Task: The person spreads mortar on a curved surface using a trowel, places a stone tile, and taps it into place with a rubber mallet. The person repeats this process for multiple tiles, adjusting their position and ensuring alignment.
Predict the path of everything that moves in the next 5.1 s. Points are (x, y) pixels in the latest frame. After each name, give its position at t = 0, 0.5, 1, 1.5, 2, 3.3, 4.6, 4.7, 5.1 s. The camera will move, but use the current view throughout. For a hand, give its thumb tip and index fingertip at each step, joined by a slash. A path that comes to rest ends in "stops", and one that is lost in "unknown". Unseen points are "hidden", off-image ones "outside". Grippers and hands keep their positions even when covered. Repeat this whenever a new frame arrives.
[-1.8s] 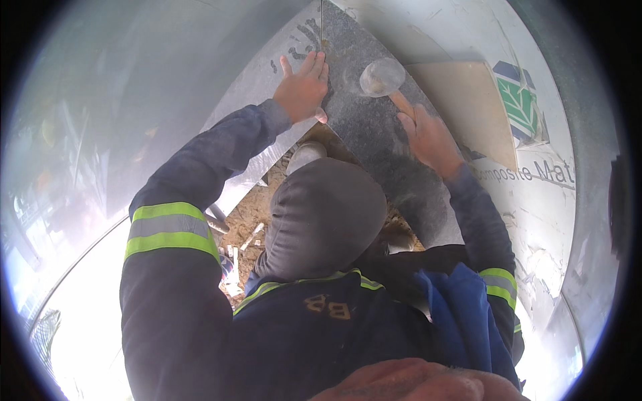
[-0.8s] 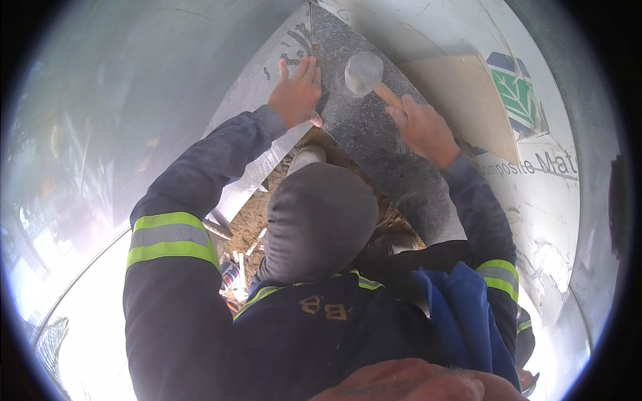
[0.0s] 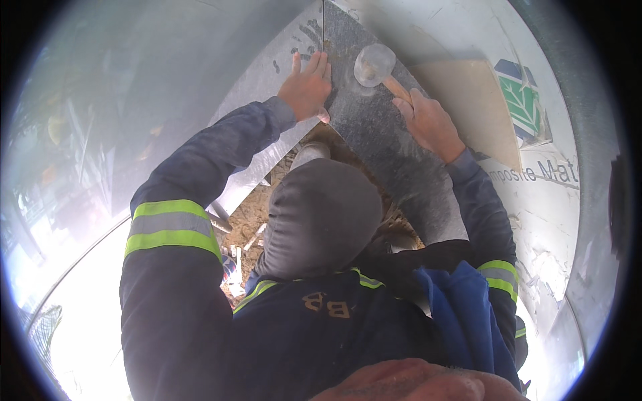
rubber mallet with wooden handle: (387, 79) (395, 78) (395, 79) (415, 84) (415, 84) (393, 105) (408, 111) (411, 107) (409, 102)
left hand: (323, 118)/(324, 64) (334, 100)/(342, 65) outside (330, 69)/(337, 25) (344, 39)/(341, 9) (318, 56)/(324, 5) (320, 102)/(327, 43) stops
right hand: (398, 101)/(414, 110) (403, 97)/(417, 107) (404, 99)/(417, 108) (425, 108)/(432, 116) (422, 105)/(432, 115) (407, 134)/(416, 138) (422, 134)/(433, 138) (422, 133)/(433, 137) (422, 124)/(434, 130)

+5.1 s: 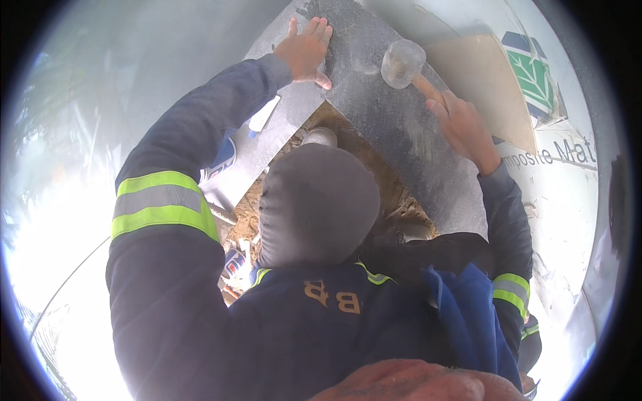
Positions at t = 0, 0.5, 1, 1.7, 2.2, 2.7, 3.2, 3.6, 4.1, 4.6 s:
rubber mallet with wooden handle: (415, 78) (413, 77) (457, 111) (490, 278) (494, 270) (485, 266) (490, 265) (487, 260) (491, 250) (482, 300)
left hand: (326, 85)/(328, 27) (324, 86)/(328, 28) (332, 93)/(337, 40) (492, 220)/(510, 206) (502, 234)/(510, 225) (502, 234)/(509, 226) (511, 229)/(512, 216) (507, 227)/(501, 213) (508, 215)/(511, 200) (522, 262)/(520, 246)
right hand: (431, 100)/(444, 108) (427, 101)/(441, 108) (470, 143)/(475, 139) (491, 285)/(482, 285) (499, 280)/(489, 280) (490, 274)/(481, 276) (494, 279)/(484, 282) (495, 278)/(485, 280) (496, 279)/(489, 278) (492, 312)/(482, 313)

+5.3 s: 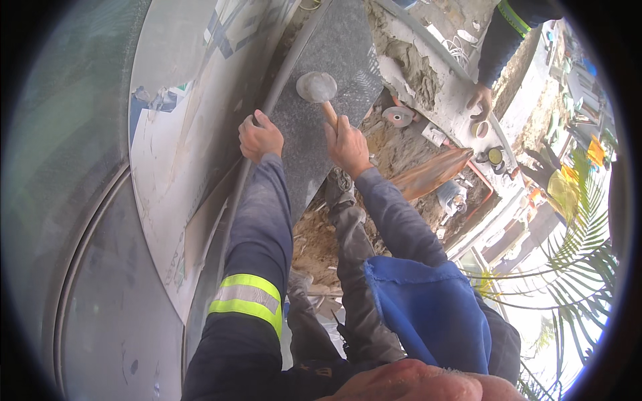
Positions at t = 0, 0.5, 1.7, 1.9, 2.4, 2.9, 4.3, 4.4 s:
rubber mallet with wooden handle: (325, 104) (330, 101) (342, 61) (348, 55) (320, 102) stops
right hand: (326, 128)/(339, 129) (326, 123)/(339, 124) (335, 80)/(346, 88) (339, 70)/(348, 81) (307, 125)/(316, 128) (399, 70)/(401, 59) (414, 95)/(384, 96) (414, 91)/(384, 93)

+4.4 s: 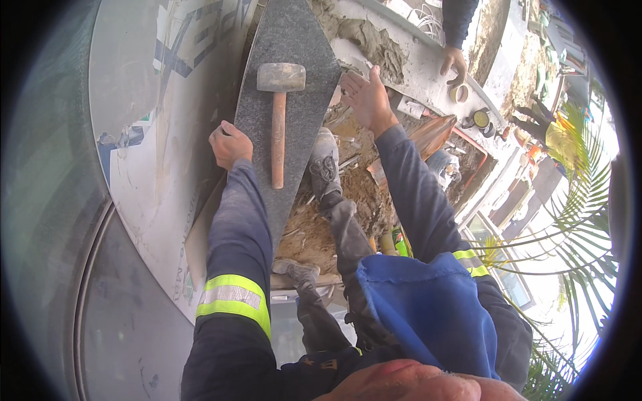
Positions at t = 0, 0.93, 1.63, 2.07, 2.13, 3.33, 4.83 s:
rubber mallet with wooden handle: (280, 101) (280, 101) (280, 101) (280, 101) (280, 101) (280, 101) (301, 107)
right hand: (376, 67)/(348, 76) (373, 20)/(373, 10) (358, 88)/(352, 75) (355, 93)/(343, 69) (354, 94)/(343, 69) (332, 31)/(328, 25) (300, 137)/(309, 132)

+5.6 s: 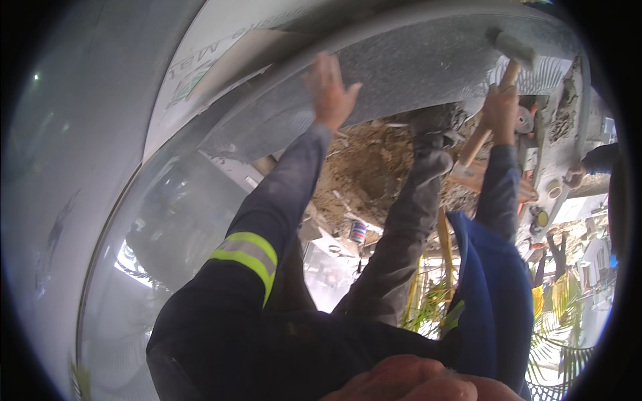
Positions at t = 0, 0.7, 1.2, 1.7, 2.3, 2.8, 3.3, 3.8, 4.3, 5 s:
rubber mallet with wooden handle: (511, 70) (519, 72) (441, 75) (380, 93) (410, 87) (342, 104) (310, 101) (310, 105) (326, 111) (284, 141)
left hand: (360, 81)/(333, 52) (309, 113)/(287, 87) (303, 108)/(281, 82) (309, 104)/(285, 77) (233, 133)/(223, 125) (250, 129)/(227, 116) (254, 130)/(233, 114) (255, 131)/(230, 116) (266, 153)/(252, 153) (255, 130)/(250, 146)
right hand: (492, 87)/(496, 88) (503, 81)/(510, 75) (424, 101)/(439, 98) (361, 127)/(382, 102) (386, 112)/(393, 113) (321, 132)/(332, 130) (296, 131)/(307, 128) (292, 133)/(305, 129) (309, 141)/(321, 136) (288, 161)/(291, 150)

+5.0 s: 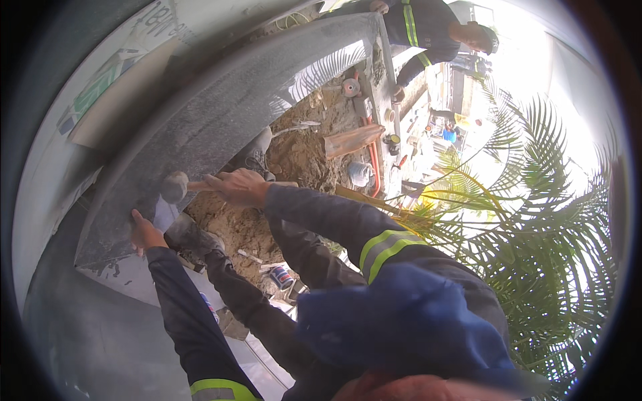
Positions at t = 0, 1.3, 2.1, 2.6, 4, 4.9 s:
rubber mallet with wooden handle: (193, 186) (194, 180) (226, 145) (335, 84) (329, 56) (348, 45)
left hand: (132, 217)/(131, 247) (143, 207)/(137, 248) (182, 158)/(152, 153) (291, 65)/(282, 44) (290, 46)/(286, 33) (290, 46)/(287, 32)
right hand: (217, 195)/(213, 182) (222, 183)/(219, 175) (228, 166)/(235, 167) (332, 84)/(322, 94) (329, 63)/(322, 73) (347, 47)/(337, 56)

